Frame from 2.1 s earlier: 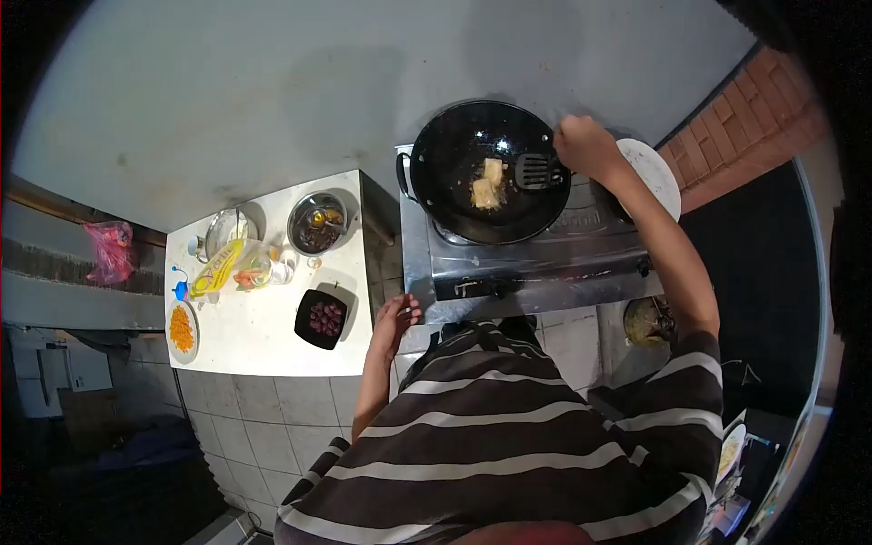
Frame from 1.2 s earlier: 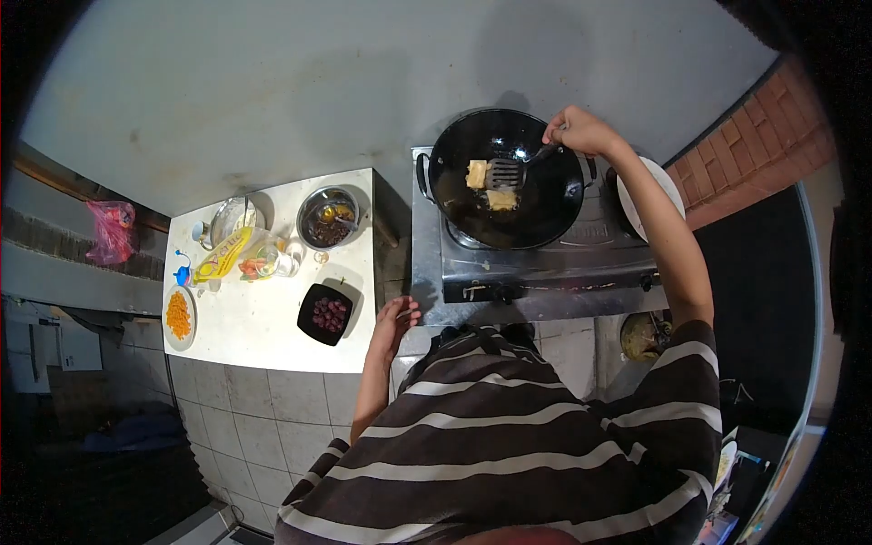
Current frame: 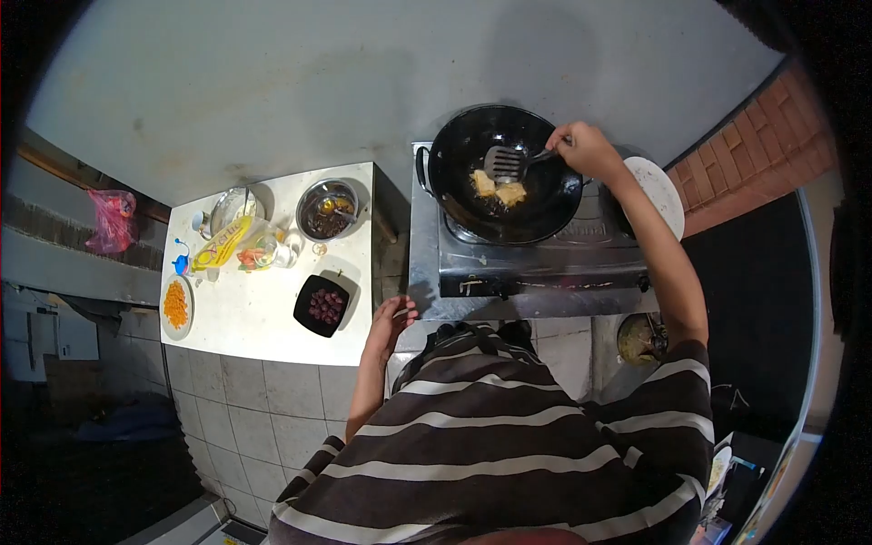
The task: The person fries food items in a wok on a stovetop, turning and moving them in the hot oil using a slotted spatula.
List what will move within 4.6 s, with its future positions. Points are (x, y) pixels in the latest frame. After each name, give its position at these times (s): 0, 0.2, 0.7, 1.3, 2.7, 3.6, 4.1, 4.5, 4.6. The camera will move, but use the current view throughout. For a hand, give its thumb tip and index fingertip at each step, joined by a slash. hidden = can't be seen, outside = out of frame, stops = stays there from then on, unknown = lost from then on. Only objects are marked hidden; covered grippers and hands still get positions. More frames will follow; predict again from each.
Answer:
slotted metal spatula: (526, 161) (515, 172) (526, 164) (523, 169) (599, 211) (630, 245) (610, 191) (571, 175) (569, 169)
left hand: (397, 298)/(408, 298) (403, 299)/(414, 299) (408, 308)/(418, 306) (441, 334)/(448, 330) (500, 294)/(490, 297) (511, 316)/(501, 318) (466, 330)/(456, 325) (474, 303)/(447, 278) (475, 299)/(447, 275)
right hand: (561, 142)/(554, 146) (552, 156)/(545, 161) (575, 152)/(565, 159) (542, 149)/(542, 149) (614, 234)/(609, 243) (634, 264)/(624, 273) (632, 215)/(621, 220) (593, 201)/(588, 204) (589, 193)/(585, 195)

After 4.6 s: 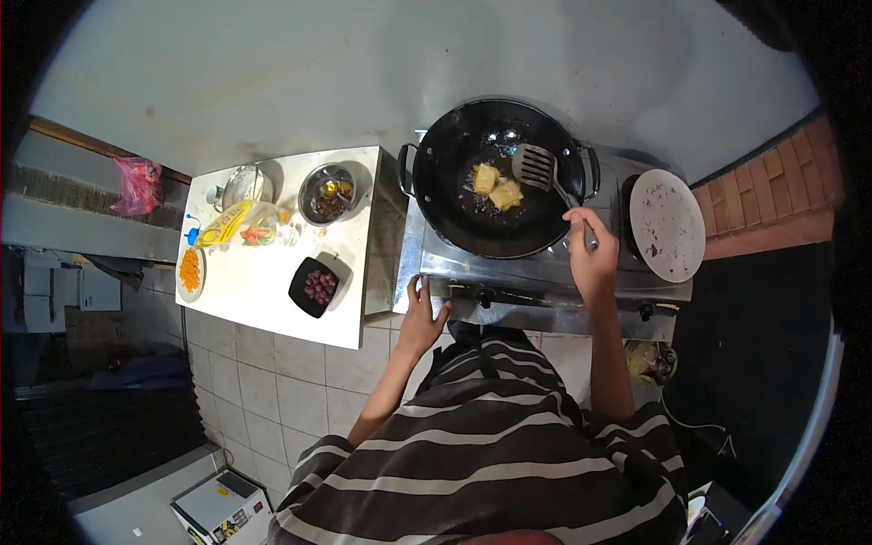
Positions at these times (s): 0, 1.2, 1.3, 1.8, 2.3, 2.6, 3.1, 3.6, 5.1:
slotted metal spatula: (556, 185) (528, 174) (528, 176) (528, 178) (563, 183) (549, 207) (534, 187) (533, 182) (559, 172)
golden fried food piece: (485, 178) (485, 178) (485, 178) (486, 201) (502, 194) stops
golden fried food piece: (505, 195) (505, 195) (505, 195) (504, 202) (511, 188) (517, 183) (523, 172) (530, 165) (520, 176)
left hand: (450, 306)/(424, 277) (467, 306)/(435, 279) stops
right hand: (575, 218)/(572, 219) (560, 185)/(557, 192) (562, 189)/(559, 195) (564, 193)/(562, 199) (592, 201)/(590, 205) (565, 222)/(566, 224) (544, 203)/(546, 204) (539, 201)/(540, 201) (581, 187)/(580, 189)

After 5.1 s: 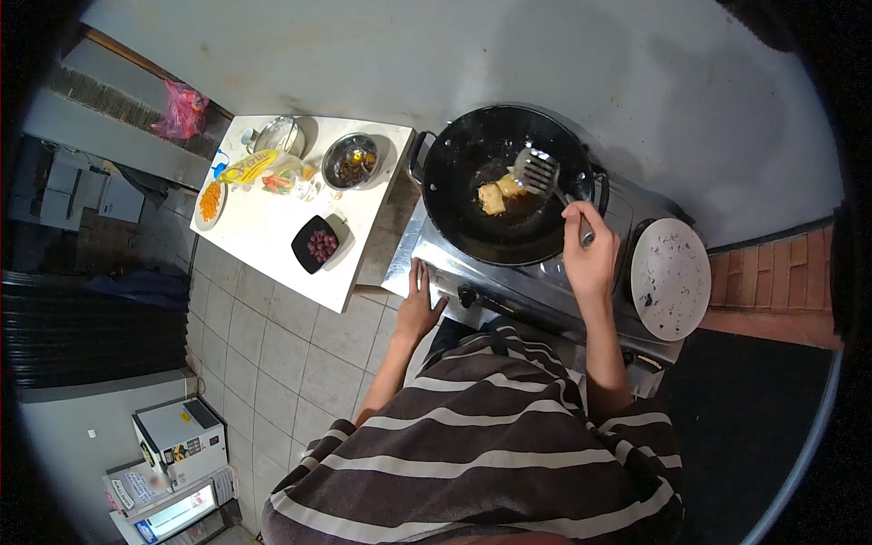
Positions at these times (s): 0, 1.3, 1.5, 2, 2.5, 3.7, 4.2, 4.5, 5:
slotted metal spatula: (556, 189) (547, 197) (546, 187) (538, 158) (515, 157) (516, 197) (529, 210) (522, 205) (522, 200)
golden fried food piece: (490, 199) (490, 199) (490, 199) (490, 199) (490, 199) (490, 199) (490, 199) (471, 204) (468, 208)
golden fried food piece: (512, 184) (504, 186) (498, 177) (491, 172) (493, 172) (503, 175) stops
right hand: (574, 210)/(573, 212) (582, 160)/(580, 183) (584, 150)/(579, 172) (552, 148)/(554, 155) (526, 175)/(527, 170) (529, 232)/(530, 227) (547, 222)/(548, 226) (548, 220)/(544, 224) (550, 226)/(545, 233)

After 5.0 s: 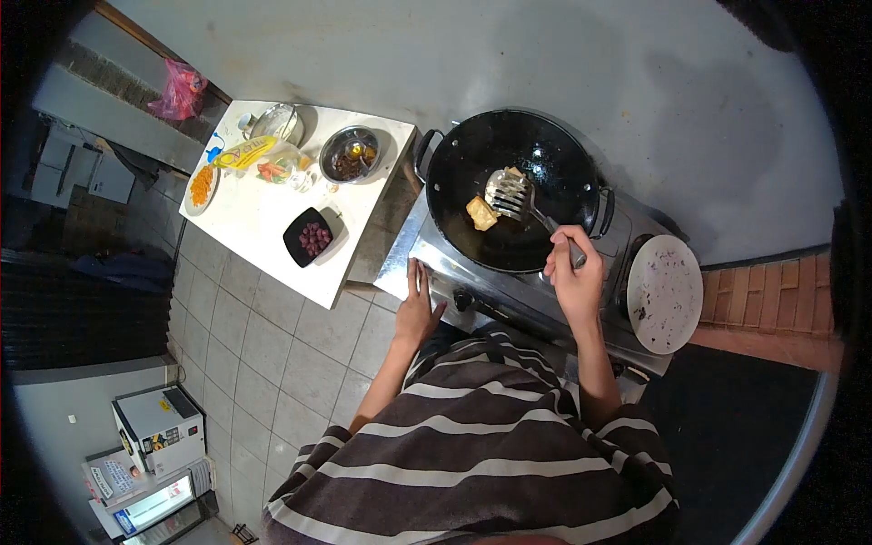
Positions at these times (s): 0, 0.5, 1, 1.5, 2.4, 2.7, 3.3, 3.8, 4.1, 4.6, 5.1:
slotted metal spatula: (533, 208) (539, 204) (541, 218) (529, 212) (532, 210) (544, 207) (564, 198) (542, 202) (541, 197) (533, 186) (526, 175)
golden fried food piece: (481, 213) (494, 207) (495, 206) (480, 205) (482, 209) (496, 207) (492, 208) (492, 208) (492, 208) (500, 206) (511, 216)
golden fried food piece: (511, 184) (511, 184) (511, 184) (511, 184) (511, 184) (511, 184) (511, 184) (511, 184) (503, 181) (489, 172) (482, 163)
right hand: (559, 236)/(554, 243) (561, 237)/(558, 242) (548, 238)/(549, 238) (549, 225)/(543, 228) (555, 235)/(548, 241) (565, 233)/(559, 237) (578, 177)/(581, 188) (558, 193)/(564, 198) (562, 178)/(564, 188) (555, 169)/(556, 177) (549, 160)/(550, 168)

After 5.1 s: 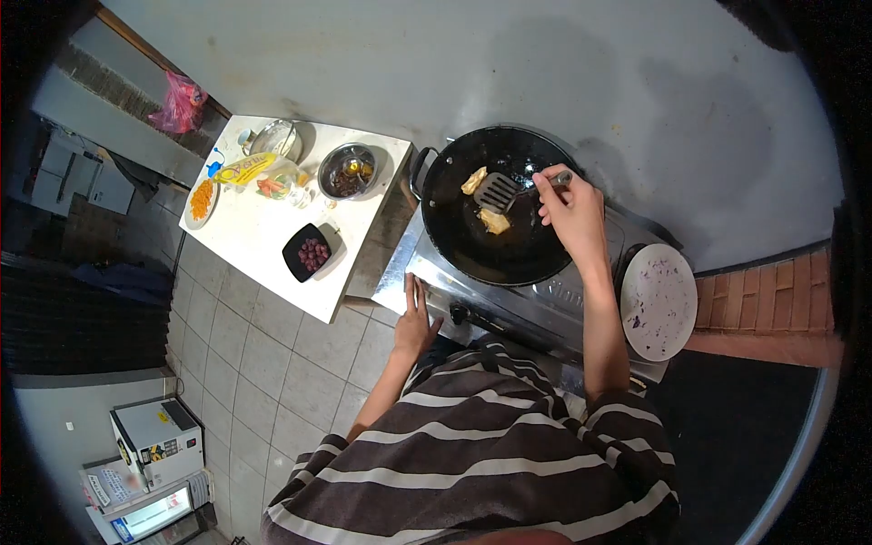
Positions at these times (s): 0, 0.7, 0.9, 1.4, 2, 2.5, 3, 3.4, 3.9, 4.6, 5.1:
slotted metal spatula: (516, 191) (534, 177) (546, 181) (556, 203) (540, 230) (530, 224) (555, 219) (538, 226) (540, 229) (539, 216) (538, 217)
golden fried food piece: (493, 219) (493, 219) (493, 219) (493, 219) (493, 219) (482, 238) (487, 227) stops
golden fried food piece: (474, 180) (489, 205) stops
right hand: (539, 176)/(540, 184) (556, 170)/(556, 177) (562, 182)/(566, 181) (570, 195)/(573, 196) (573, 233)/(568, 233) (564, 243)/(560, 241) (584, 238)/(581, 236) (561, 252)/(559, 245) (559, 247)/(560, 240) (558, 207)/(563, 210) (560, 200)/(566, 210)

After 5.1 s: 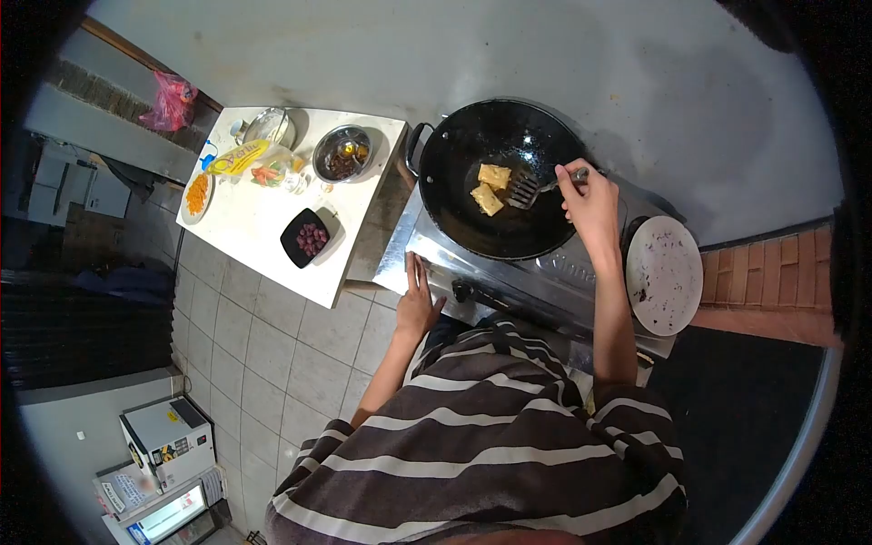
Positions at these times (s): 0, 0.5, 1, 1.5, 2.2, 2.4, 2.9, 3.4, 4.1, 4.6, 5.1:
slotted metal spatula: (540, 188) (537, 178) (531, 167) (542, 184) (526, 166) (521, 164) (510, 158) (552, 163) (552, 198) (554, 211) (558, 204)
golden fried food piece: (486, 199) (484, 196) (496, 198) (495, 202) (486, 198) (490, 191) (507, 193) (507, 193) (503, 210) (494, 220) (497, 200)
golden fried food piece: (495, 176) (485, 170) (482, 174) (488, 179) (470, 169) (464, 166) (478, 182) (490, 184) stops
left hand: (446, 299)/(415, 257) (446, 299)/(415, 258) (447, 300)/(415, 258) (444, 300)/(415, 258) (445, 299)/(414, 257) (446, 301)/(415, 260) (446, 300)/(415, 259) (444, 301)/(415, 259) (441, 301)/(415, 258) (439, 303)/(415, 258) (426, 284)/(418, 258)
right hand: (561, 169)/(568, 180) (564, 155)/(567, 169) (557, 158)/(563, 165) (558, 163)/(566, 170) (551, 146)/(555, 157) (546, 144)/(550, 155) (537, 142)/(538, 150) (566, 164)/(570, 162) (582, 207)/(580, 205) (593, 241)/(588, 239) (591, 238)/(588, 232)

